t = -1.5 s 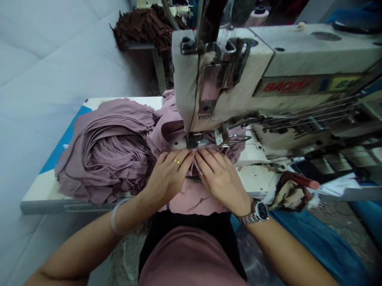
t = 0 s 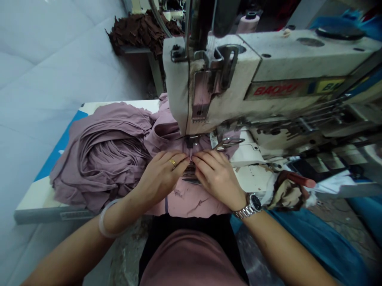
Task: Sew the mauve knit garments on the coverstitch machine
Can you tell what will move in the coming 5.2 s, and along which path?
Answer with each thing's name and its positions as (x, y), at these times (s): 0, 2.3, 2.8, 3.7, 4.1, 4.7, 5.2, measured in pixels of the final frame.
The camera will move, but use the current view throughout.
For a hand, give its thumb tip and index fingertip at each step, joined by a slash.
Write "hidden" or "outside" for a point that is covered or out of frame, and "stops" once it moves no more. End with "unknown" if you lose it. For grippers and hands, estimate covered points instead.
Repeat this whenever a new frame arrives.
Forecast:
mauve knit garment piece: (172, 138) (171, 129) hidden hidden hidden hidden hidden
mauve knit garment piece: hidden (158, 111) (154, 128) (154, 142) (164, 143) (165, 128) (164, 133)
left hand: (182, 168)/(190, 161) (158, 106)/(159, 104) (128, 144)/(133, 133) (93, 141)/(97, 141) (181, 171)/(186, 155) (178, 165)/(186, 155) (181, 167)/(190, 159)

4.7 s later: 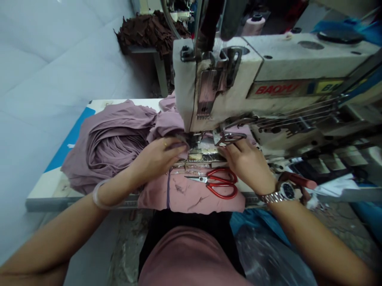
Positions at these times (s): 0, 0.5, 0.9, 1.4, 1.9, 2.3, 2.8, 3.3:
mauve knit garment piece: (169, 126) (168, 130) (167, 129) (167, 128) (167, 127) (169, 126) (171, 133) (171, 129)
left hand: (181, 161)/(189, 152) (183, 163)/(193, 156) (185, 165)/(194, 153) (186, 166)/(192, 153) (185, 165)/(193, 153) (186, 162)/(192, 149) (188, 165)/(191, 159) (190, 157)/(191, 149)
right hand: (219, 154)/(220, 149) (207, 168)/(198, 154) (204, 169)/(197, 159) (200, 171)/(195, 163) (198, 168)/(195, 154) (196, 163)/(194, 149) (197, 165)/(194, 157) (198, 156)/(193, 148)

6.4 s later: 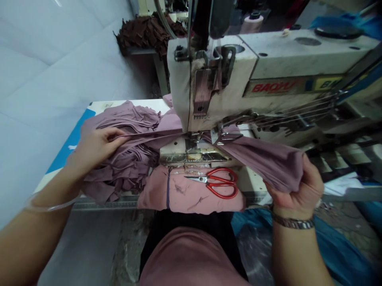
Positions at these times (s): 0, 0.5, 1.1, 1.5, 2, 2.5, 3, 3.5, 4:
left hand: (129, 137)/(127, 137) (184, 163)/(195, 157) (185, 168)/(194, 158) (186, 167)/(194, 154) (185, 166)/(193, 154) (185, 164)/(193, 151) (185, 161)/(192, 150) (188, 164)/(192, 159) (191, 159)/(192, 150)
right hand: (301, 156)/(293, 155) (214, 163)/(207, 154) (209, 169)/(203, 154) (202, 168)/(197, 152) (200, 168)/(196, 152) (201, 166)/(194, 153) (196, 163)/(193, 147) (197, 163)/(193, 157) (199, 157)/(193, 148)

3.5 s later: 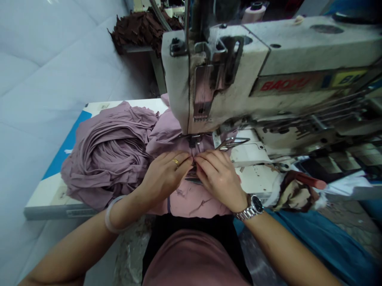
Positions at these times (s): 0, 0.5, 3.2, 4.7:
mauve knit garment piece: hidden hidden (157, 126) (168, 135)
left hand: (188, 168)/(192, 162) (191, 162)/(192, 152) (111, 127)/(107, 129) (186, 176)/(187, 173)
right hand: (198, 166)/(194, 159) (200, 160)/(193, 150) (248, 128)/(238, 125) (212, 170)/(204, 159)

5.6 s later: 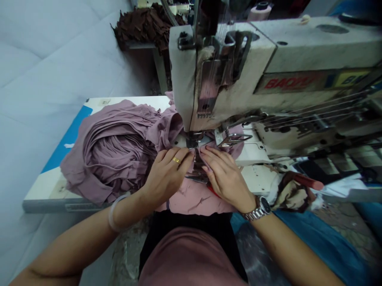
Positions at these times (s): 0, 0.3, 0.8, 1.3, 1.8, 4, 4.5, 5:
mauve knit garment piece: (168, 130) (169, 129) (167, 129) (167, 129) (170, 133) (172, 137) (172, 137) hidden
mauve knit garment piece: hidden hidden hidden hidden hidden hidden (158, 119) (166, 126)
right hand: (204, 169)/(199, 156) (201, 171)/(196, 158) (202, 170)/(196, 158) (198, 165)/(195, 149) (202, 165)/(195, 158) unknown

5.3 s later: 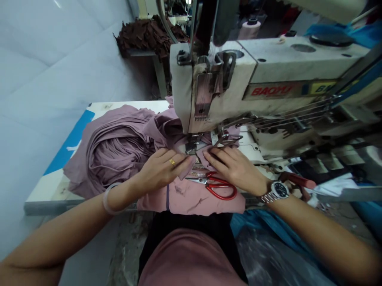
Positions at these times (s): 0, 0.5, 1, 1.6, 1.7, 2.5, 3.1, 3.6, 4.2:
left hand: (181, 165)/(193, 160) (187, 167)/(199, 155) (187, 169)/(199, 154) (182, 172)/(190, 156) (184, 169)/(192, 156) (185, 168)/(192, 156) (184, 166)/(191, 153) (186, 166)/(192, 158) (190, 161)/(192, 154)
right hand: (213, 167)/(203, 154) (216, 173)/(211, 169) (215, 174)/(209, 171) (207, 169)/(200, 155) (206, 170)/(198, 157) (201, 171)/(194, 156) (198, 169)/(194, 153) (198, 167)/(192, 156) (198, 160)/(193, 153)

